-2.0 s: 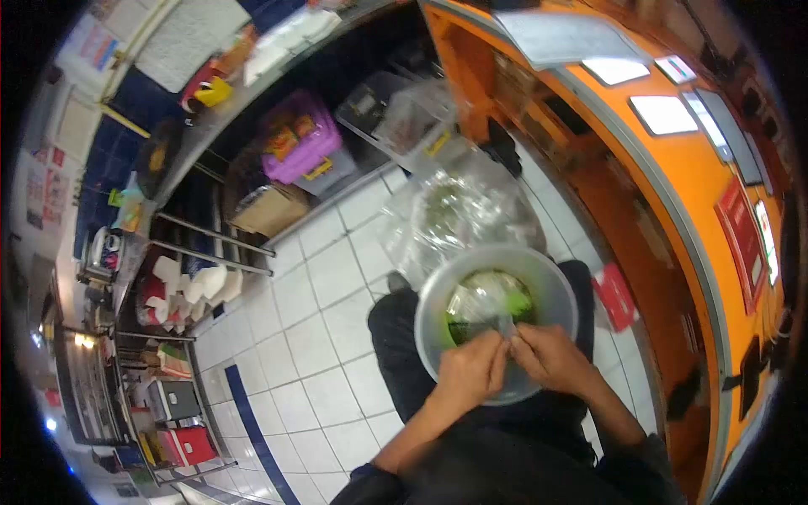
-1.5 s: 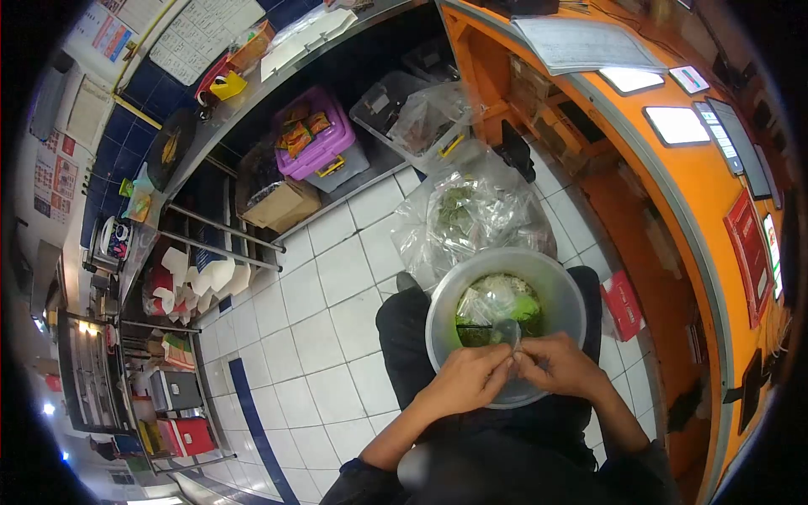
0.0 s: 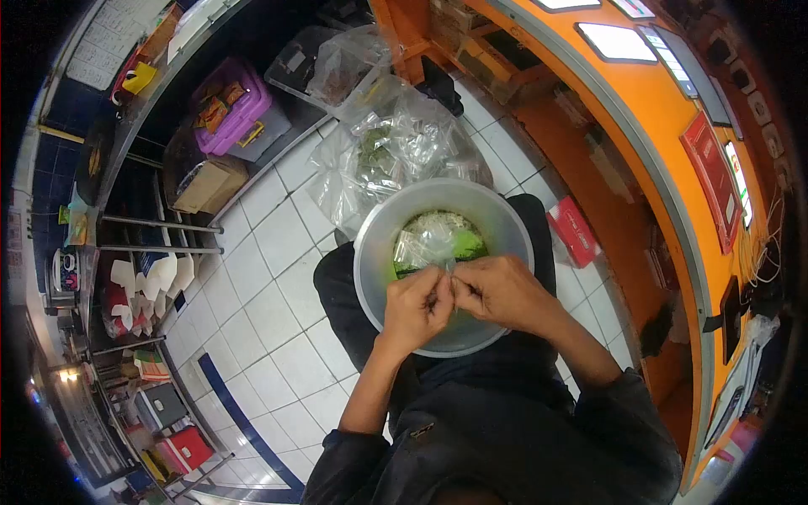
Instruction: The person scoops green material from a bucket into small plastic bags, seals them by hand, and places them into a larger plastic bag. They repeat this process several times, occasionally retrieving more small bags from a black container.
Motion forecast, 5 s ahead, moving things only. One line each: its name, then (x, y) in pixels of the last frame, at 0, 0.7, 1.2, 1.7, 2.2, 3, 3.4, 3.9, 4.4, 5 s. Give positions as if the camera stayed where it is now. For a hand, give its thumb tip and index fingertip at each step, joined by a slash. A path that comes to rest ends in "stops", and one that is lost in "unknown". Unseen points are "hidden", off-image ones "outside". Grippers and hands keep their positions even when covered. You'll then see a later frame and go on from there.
small clear zip bag: (447, 269) (453, 268) (440, 272) hidden hidden (447, 302) (378, 307) (336, 325) (337, 320) (342, 320)
left hand: (448, 275)/(438, 284) (437, 272)/(432, 277) (425, 286)/(422, 283) (348, 291)/(345, 287) (358, 304)/(343, 293) (464, 324)/(446, 269) (405, 321)/(375, 280) (362, 332)/(328, 296) (360, 327)/(331, 291) (365, 328)/(337, 291)
right hand: (455, 286)/(466, 282) (472, 267)/(482, 267) (453, 272)/(452, 258) (439, 232)/(438, 231) (438, 249)/(440, 243) (465, 291)/(471, 292) (434, 252)/(436, 246) (426, 271)/(426, 264) (419, 263)/(415, 253) (411, 266)/(415, 259)

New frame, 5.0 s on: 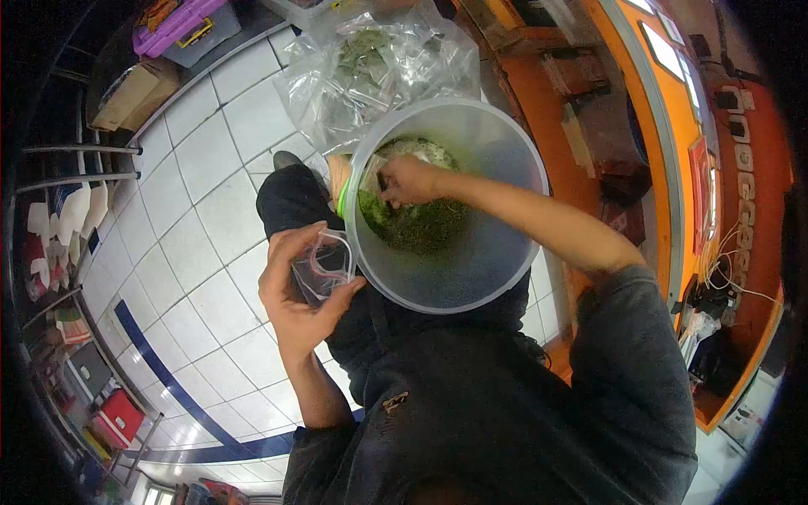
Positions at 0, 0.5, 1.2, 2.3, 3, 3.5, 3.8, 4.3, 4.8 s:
black plastic spoon: (383, 184) (492, 172) (507, 221) (426, 166) stops
small clear zip bag: (323, 266) (393, 248) (462, 226) (470, 239) (343, 71) (374, 38) (374, 38) hidden hidden
small clear zip bag: hidden hidden hidden hidden hidden hidden hidden (460, 212) (461, 239)
left hand: (357, 278)/(322, 224) (406, 257)/(385, 203) (475, 228)/(456, 194) (454, 243)/(462, 236) (349, 39)/(352, 28) (342, 126)/(340, 94) (352, 159)/(355, 126) (445, 220)/(440, 212) (467, 244)/(457, 249)
right hand: (385, 197)/(389, 189) (523, 162)/(513, 160) (573, 257)/(586, 242) (498, 241)/(501, 228) (413, 163)/(411, 158) (402, 179)/(397, 173) (406, 174)/(405, 171) (468, 202)/(474, 186) (466, 233)/(460, 224)

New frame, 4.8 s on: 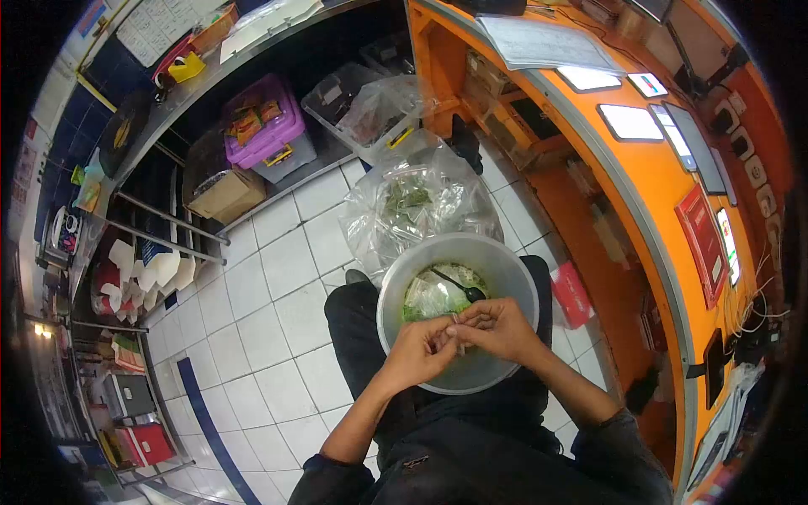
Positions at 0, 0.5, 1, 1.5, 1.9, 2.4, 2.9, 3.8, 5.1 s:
black plastic spoon: (457, 283) (457, 283) (457, 283) (457, 283) (457, 283) (457, 283) (457, 283) hidden (498, 289)
small clear zip bag: (453, 333) (458, 333) (467, 318) (469, 316) (470, 312) (459, 315) (454, 326) (351, 332) (401, 334)
left hand: (457, 336)/(451, 341) (454, 330)/(448, 341) (460, 323)/(452, 331) (463, 319)/(457, 328) (458, 310)/(449, 322) (456, 318)/(447, 320) (460, 337)/(466, 297) (380, 344)/(359, 306) (414, 346)/(402, 306)
right hand: (454, 328)/(454, 322) (456, 331)/(460, 337) (468, 324)/(474, 324) (468, 330)/(476, 329) (473, 312)/(482, 312) (466, 318)/(466, 305) (457, 328)/(458, 331) (449, 280)/(448, 275) (511, 277)/(510, 276)

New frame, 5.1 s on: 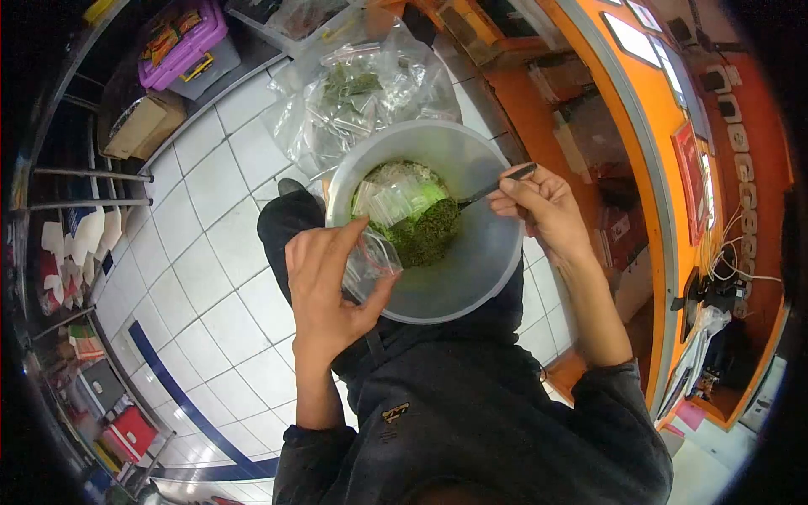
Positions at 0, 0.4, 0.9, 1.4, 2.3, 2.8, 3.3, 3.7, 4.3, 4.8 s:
black plastic spoon: (486, 191) (513, 202) (522, 247) (457, 191) stops
small clear zip bag: (370, 260) (427, 258) (453, 231) (443, 235) (446, 237) (422, 182) (318, 65) (318, 65) hidden hidden
left hand: (382, 270)/(364, 217) (426, 262)/(418, 211) (453, 238)/(435, 202) (442, 252)/(414, 198) (435, 237)/(433, 228) (371, 182)/(374, 182) (315, 113)/(316, 79) (304, 171)/(302, 143) (344, 234)/(336, 210) (366, 261)/(359, 236)
right hand: (502, 177)/(497, 175) (528, 188)/(521, 186) (518, 263)/(522, 248) (461, 260)/(453, 239) (459, 233)/(464, 214) (450, 173)/(468, 165) (387, 204)/(377, 186) (389, 196)/(384, 184) (363, 200)/(351, 187) (372, 200)/(369, 190)

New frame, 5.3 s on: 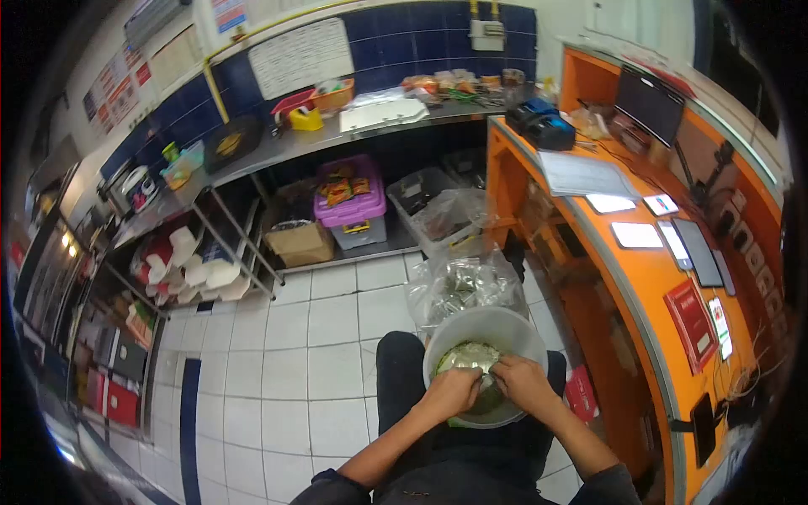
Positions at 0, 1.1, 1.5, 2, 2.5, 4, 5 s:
black plastic spoon: (494, 327) (494, 327) (494, 327) (494, 327) hidden (459, 380) (510, 375)
small clear zip bag: (486, 375) (481, 372) (486, 359) (488, 357) (490, 356) (410, 360) (485, 362)
left hand: (478, 378)/(474, 377) (478, 366)/(473, 374) (485, 361)/(478, 362) (488, 362)/(481, 363) (484, 367)/(494, 334) (422, 370)/(414, 342) (491, 371)/(483, 341)
right hand: (495, 372)/(497, 369) (483, 369)/(488, 375) (488, 361)/(496, 361) (491, 366)/(491, 351) (489, 357)/(490, 365) (458, 381)/(464, 377) (513, 351)/(515, 342)

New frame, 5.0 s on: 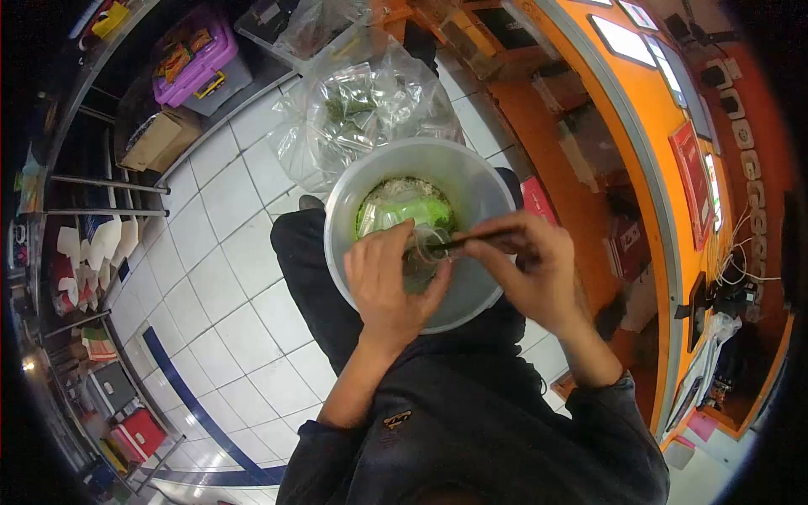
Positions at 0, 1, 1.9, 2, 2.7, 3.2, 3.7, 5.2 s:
black plastic spoon: (465, 240) (397, 216) stops
small clear zip bag: (425, 250) (425, 257) (323, 106) hidden hidden hidden hidden hidden
small clear zip bag: hidden hidden hidden hidden (374, 221) (425, 224) (435, 224) (430, 256)
left hand: (439, 258)/(413, 219) (420, 264)/(420, 249) (318, 104)/(315, 80) (318, 104)/(315, 70) (320, 227)/(312, 197) (398, 220)/(408, 218) (424, 231)/(414, 242) (418, 261)/(412, 271)
right hand: (478, 240)/(478, 222) (445, 260)/(442, 243) (399, 211)/(399, 205) (397, 215)/(399, 209) (393, 208)/(396, 205) (453, 205)/(444, 219) (428, 217)/(428, 200) (420, 250)/(422, 249)

